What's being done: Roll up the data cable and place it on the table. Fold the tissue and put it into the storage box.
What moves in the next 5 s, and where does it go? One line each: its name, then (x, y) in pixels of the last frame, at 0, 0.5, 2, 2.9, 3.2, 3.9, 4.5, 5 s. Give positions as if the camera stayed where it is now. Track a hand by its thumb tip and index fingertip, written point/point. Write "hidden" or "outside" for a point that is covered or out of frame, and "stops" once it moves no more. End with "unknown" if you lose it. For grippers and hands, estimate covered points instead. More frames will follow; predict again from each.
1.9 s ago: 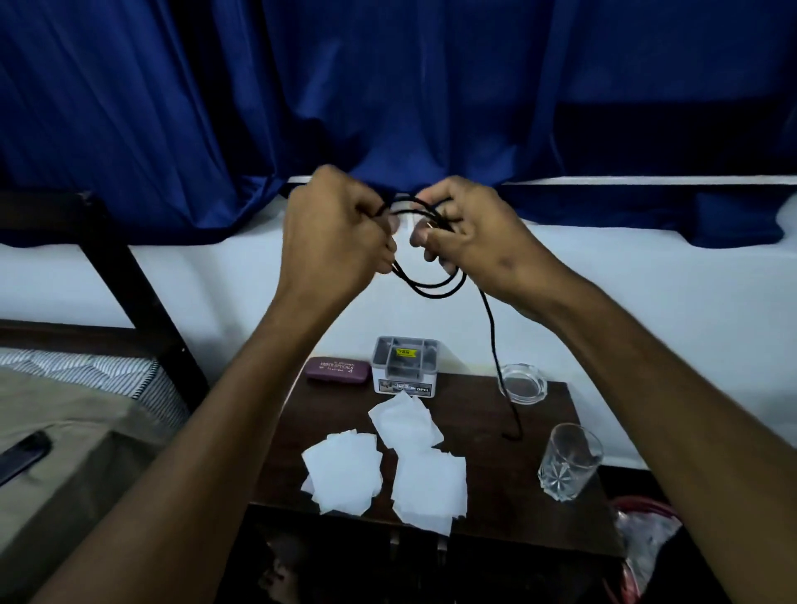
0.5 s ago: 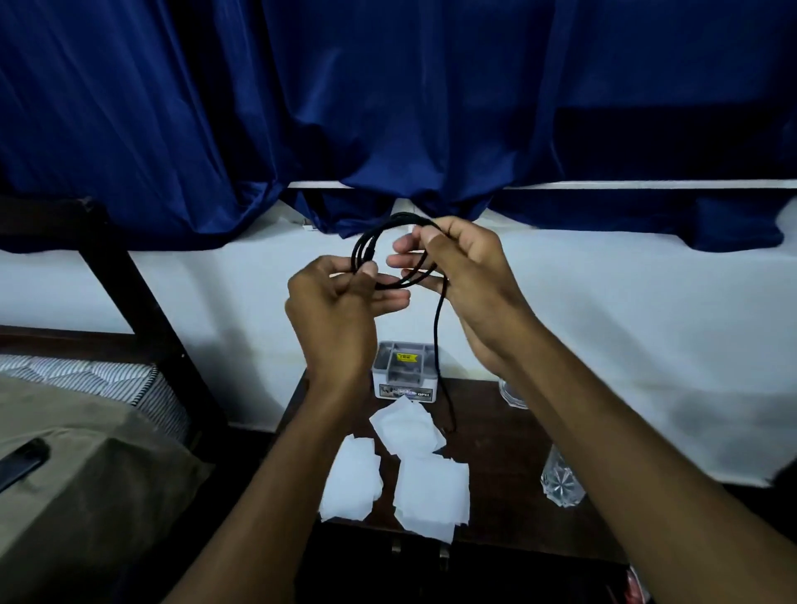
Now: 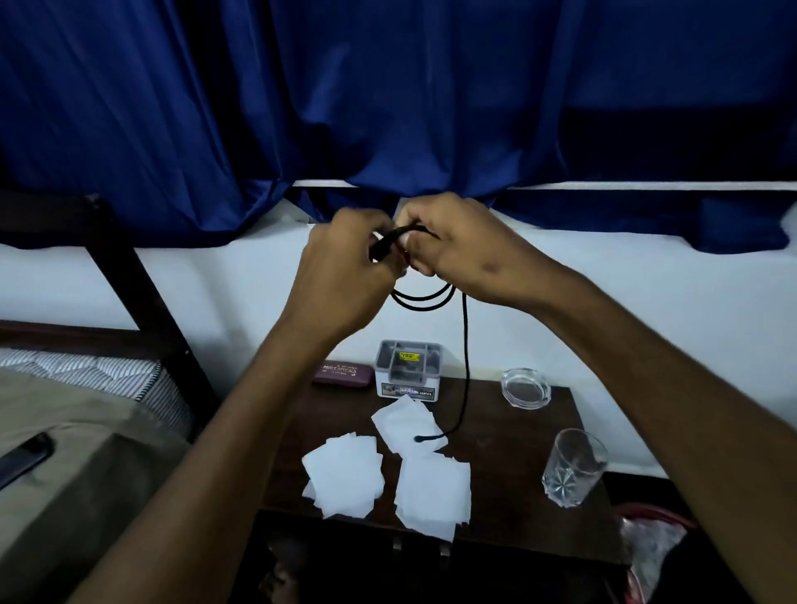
black data cable: (417, 264) (395, 244) (447, 282) (440, 317) (449, 397) (465, 390) stops
left hand: (397, 255)/(398, 257) (363, 244)/(386, 247) (431, 264)/(428, 267) (411, 308)/(430, 316) (427, 416)/(443, 414) (451, 405)/(449, 404) (457, 413)/(459, 411) (369, 471)/(362, 474)
right hand: (406, 242)/(404, 256) (426, 248)/(423, 265) (473, 258)/(466, 254) (461, 300)/(458, 292) (454, 385)/(470, 370) (479, 397)/(487, 394) (479, 383)/(485, 378) (450, 476)/(472, 457)

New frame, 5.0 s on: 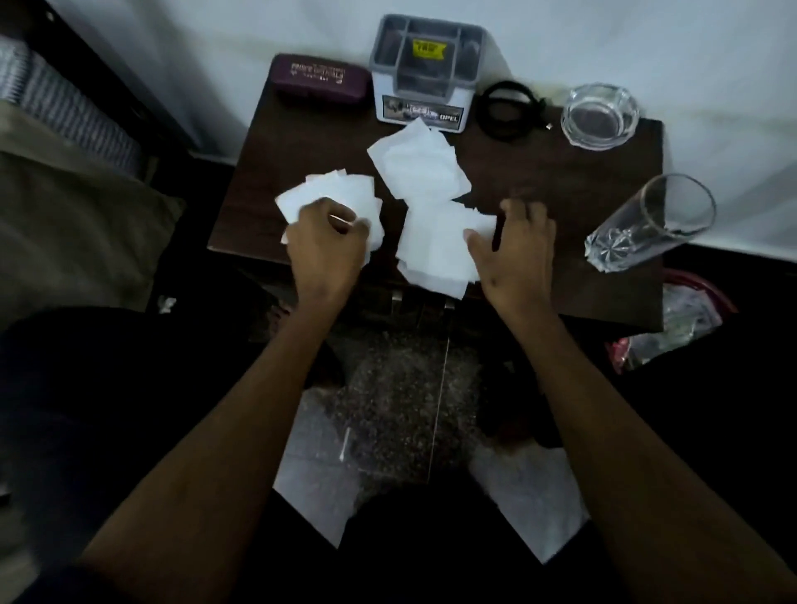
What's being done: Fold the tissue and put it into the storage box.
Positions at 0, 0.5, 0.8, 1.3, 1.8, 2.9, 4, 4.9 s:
white tissue stack: (442, 245) (438, 241) (454, 227) (453, 196) (445, 113) (473, 42) (468, 53) (468, 53)
white tissue stack: (418, 162) (418, 162) (418, 162) (418, 162) (418, 162) (418, 162) (433, 138) (403, 119)
left hand: (365, 220)/(356, 223) (419, 255)/(414, 243) (424, 237)/(417, 231) (426, 206)/(420, 194) (391, 116)/(423, 96) (396, 159)/(373, 149) (430, 164)/(409, 116) (394, 130)/(380, 110)
right hand: (470, 232)/(502, 211) (446, 253)/(464, 239) (439, 239)/(449, 221) (463, 212)/(462, 179) (477, 70)/(458, 88) (473, 37)/(484, 27) (445, 146)/(442, 145) (409, 132)/(415, 112)

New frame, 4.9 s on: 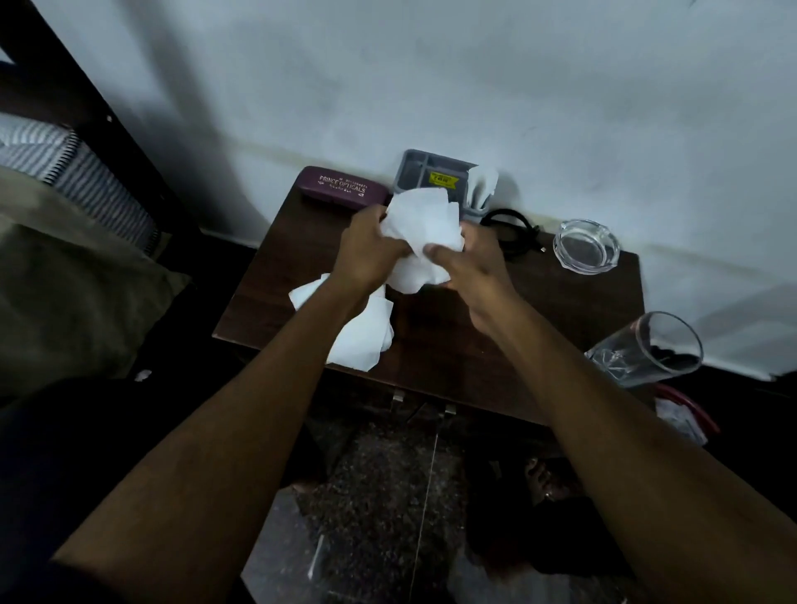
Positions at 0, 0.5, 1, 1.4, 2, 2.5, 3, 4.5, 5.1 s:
white tissue stack: (422, 238) (415, 149) (414, 158) (418, 169) (404, 170) (413, 167) stops
white tissue stack: (354, 324) (354, 324) (354, 324) (354, 324) (354, 324) (354, 324) (355, 314) (422, 222) (474, 109)
left hand: (413, 247)/(399, 226) (384, 146)/(390, 153) (392, 170)/(409, 159) (388, 186)/(411, 156) (340, 191)/(354, 187) (305, 288)/(279, 291) (340, 326)/(336, 319) (384, 220)/(399, 211) (363, 213)/(374, 178)
right hand: (426, 249)/(431, 231) (461, 134)/(443, 145) (444, 147)/(426, 142) (444, 140)/(436, 137) (413, 155)/(419, 141) (410, 227)/(415, 213) (367, 332)/(379, 323) (447, 191)/(433, 200) (473, 121)/(479, 99)

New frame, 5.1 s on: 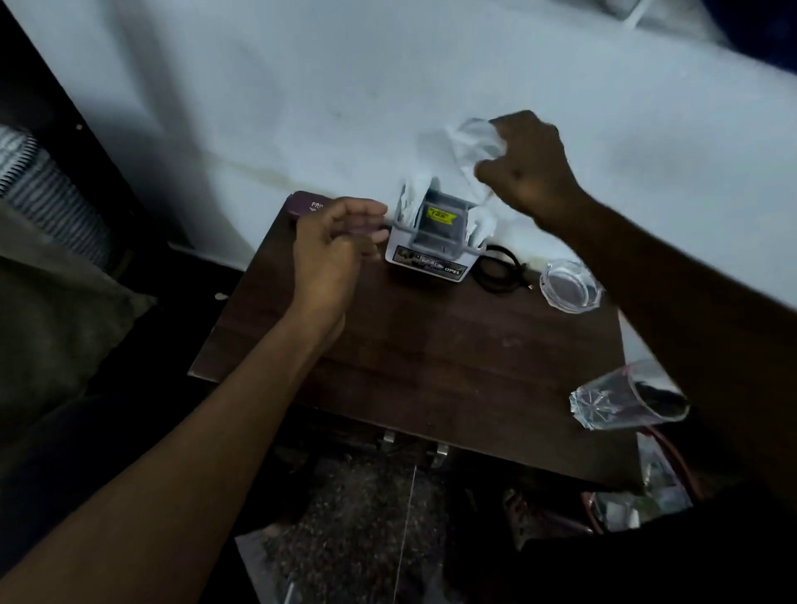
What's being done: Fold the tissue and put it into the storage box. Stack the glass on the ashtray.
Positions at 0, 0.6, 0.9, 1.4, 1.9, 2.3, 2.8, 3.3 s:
white tissue stack: (477, 152) (440, 194) stops
clear drinking glass: (629, 396) (629, 396) (629, 396) (629, 396) (629, 396) (644, 401) (623, 310) (597, 260)
left hand: (366, 250)/(379, 215) (348, 232)/(364, 209) (349, 228)/(368, 209) (355, 228)/(372, 210) (543, 379)/(530, 315) (638, 456)/(620, 388) (637, 347)/(612, 303) (606, 291)/(581, 258)
right hand: (480, 166)/(483, 144) (471, 194)/(453, 183) (463, 193)/(432, 186) (451, 187)/(436, 164) (688, 238)/(669, 223) (628, 473)/(640, 410) (604, 337)/(618, 309) (578, 288)/(601, 266)

